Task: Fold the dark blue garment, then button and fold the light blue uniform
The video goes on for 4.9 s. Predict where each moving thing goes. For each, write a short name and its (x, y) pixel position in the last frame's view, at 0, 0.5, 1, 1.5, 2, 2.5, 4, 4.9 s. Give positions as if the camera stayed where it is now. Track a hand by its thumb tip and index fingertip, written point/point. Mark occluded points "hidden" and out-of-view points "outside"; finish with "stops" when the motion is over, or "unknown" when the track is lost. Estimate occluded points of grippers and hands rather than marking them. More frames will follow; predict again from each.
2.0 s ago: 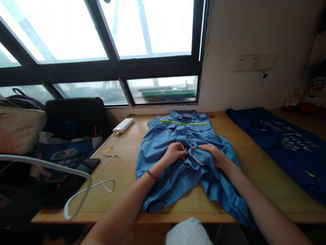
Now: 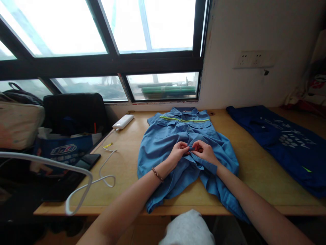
right hand: (192, 151)/(193, 148) (190, 152)/(189, 143) (192, 151)/(187, 140) (192, 151)/(189, 144) (189, 158)/(189, 156) (201, 142)/(200, 143) (194, 148)/(194, 149) (196, 145)/(198, 152)

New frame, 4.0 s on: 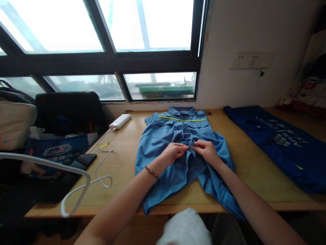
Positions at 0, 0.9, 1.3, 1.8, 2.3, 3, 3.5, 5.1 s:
light blue uniform shirt: (185, 150) (186, 150) (186, 150) (186, 150) (186, 150) (186, 150) (186, 151) (197, 184)
left hand: (188, 148)/(187, 148) (189, 147)/(188, 147) (190, 147)/(189, 146) (191, 148)/(189, 150) (188, 147)/(187, 149) (190, 148)/(186, 144) (190, 161)/(185, 153) (124, 194)/(128, 192)
right hand: (192, 147)/(191, 149) (194, 145)/(195, 151) (193, 145)/(193, 148) (191, 149)/(190, 149) (189, 151)/(191, 151) (190, 147)/(193, 152) (192, 157)/(195, 157) (273, 167)/(268, 167)

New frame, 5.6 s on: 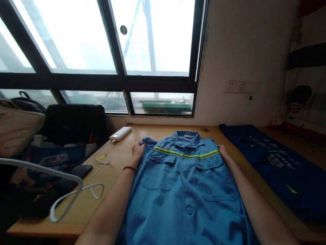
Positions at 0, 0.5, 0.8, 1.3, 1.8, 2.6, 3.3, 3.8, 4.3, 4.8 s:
left hand: (144, 143)/(143, 144) (145, 141)/(142, 135) (167, 148)/(163, 143) stops

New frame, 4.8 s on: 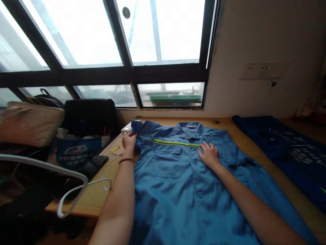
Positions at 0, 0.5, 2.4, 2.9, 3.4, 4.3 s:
light blue uniform shirt: (197, 179) (197, 180) (201, 160) (205, 178) (207, 185) (210, 185)
left hand: (138, 132)/(136, 131) (154, 123)/(154, 124) (166, 122)/(165, 118) (155, 164)/(159, 163) (131, 204)/(139, 199) (143, 194)/(135, 195)
right hand: (199, 150)/(200, 145) (199, 151)/(200, 145) (245, 115)/(241, 113) (260, 175)/(250, 171) unknown

